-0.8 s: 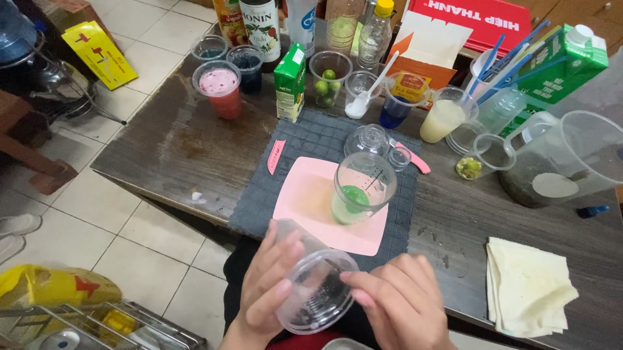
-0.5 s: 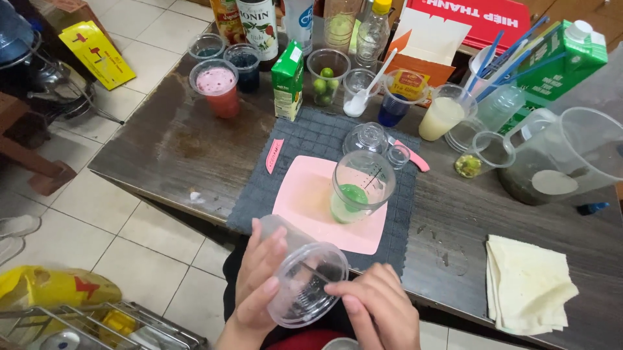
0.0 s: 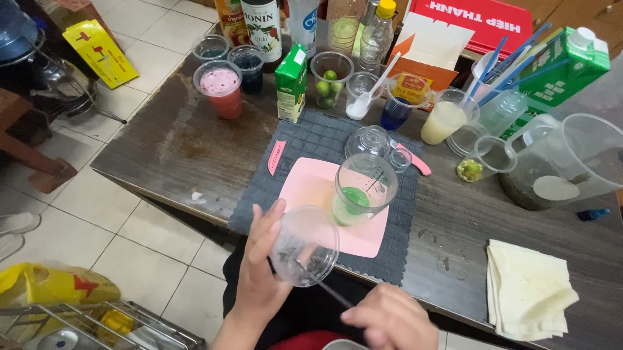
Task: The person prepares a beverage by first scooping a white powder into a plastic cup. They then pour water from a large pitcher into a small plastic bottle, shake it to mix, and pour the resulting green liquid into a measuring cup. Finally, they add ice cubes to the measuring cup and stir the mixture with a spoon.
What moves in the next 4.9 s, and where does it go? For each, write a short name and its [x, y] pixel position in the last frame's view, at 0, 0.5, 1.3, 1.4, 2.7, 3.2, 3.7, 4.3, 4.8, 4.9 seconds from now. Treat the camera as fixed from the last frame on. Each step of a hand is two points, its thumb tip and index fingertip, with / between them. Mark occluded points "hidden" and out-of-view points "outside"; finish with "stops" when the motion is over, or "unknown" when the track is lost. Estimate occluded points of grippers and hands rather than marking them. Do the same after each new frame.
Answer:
clear plastic cup: [304, 248] [320, 242] [359, 276] [369, 281] [542, 200] stops
long metal spoon: [329, 290] [376, 251] [386, 280] [388, 275] [572, 206] [600, 170] [442, 88] [443, 95] [445, 93] [438, 94]
clear measuring cup with green liquid: [363, 191] [363, 191] [363, 191] [363, 191] [367, 189] [321, 143] [302, 146] [304, 147] [321, 149] [324, 150]
left hand: [313, 250]/[281, 228] [336, 269]/[297, 196] [361, 310]/[346, 237] [376, 318]/[356, 241] [379, 225]/[343, 154] [344, 170]/[315, 121] [321, 165]/[292, 116] [328, 166]/[292, 117] [341, 180]/[311, 122] [343, 183]/[314, 123]
right hand: [371, 327]/[346, 317] [452, 251]/[426, 272] [392, 318]/[390, 251] [382, 339]/[394, 238] [602, 212]/[589, 178] outside [478, 75]/[470, 64] [484, 86]/[474, 77] [496, 85]/[510, 67] [491, 84]/[509, 64]

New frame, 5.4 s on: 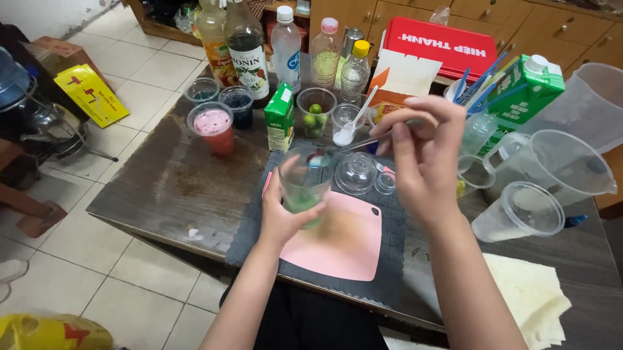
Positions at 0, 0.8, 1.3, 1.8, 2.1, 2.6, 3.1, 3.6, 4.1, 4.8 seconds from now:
long metal spoon: [358, 145] [325, 159] [308, 166] [313, 177] [311, 172] [317, 152] [348, 149] [390, 186] [444, 119] [477, 127]
clear measuring cup with green liquid: [305, 185] [307, 186] [305, 188] [306, 191] [306, 192] [303, 191] [304, 185] [329, 193] [308, 176] [311, 177]
left hand: [326, 208]/[297, 157] [335, 211]/[305, 159] [317, 194]/[298, 159] [314, 193]/[300, 161] [311, 191]/[300, 159] [311, 191]/[297, 160] [321, 200]/[294, 158] [338, 216]/[314, 168] [325, 198]/[292, 160] [327, 198]/[295, 159]
right hand: [400, 124]/[412, 102] [325, 182]/[322, 186] [311, 160]/[311, 160] [304, 162]/[306, 162] [307, 155]/[307, 157] [319, 136]/[318, 139] [385, 120]/[374, 126] [452, 178]/[442, 176] [478, 122]/[471, 128] [501, 120]/[502, 120]

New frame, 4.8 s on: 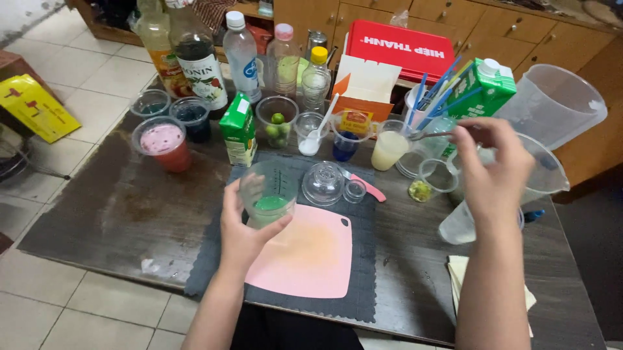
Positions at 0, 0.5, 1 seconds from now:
long metal spoon: [435, 134] [413, 146] [413, 146]
left hand: [289, 217]/[253, 176] [293, 218]/[253, 177] [302, 228]/[262, 173]
right hand: [457, 128]/[458, 127] [446, 158]/[433, 155] [354, 205]/[354, 174]

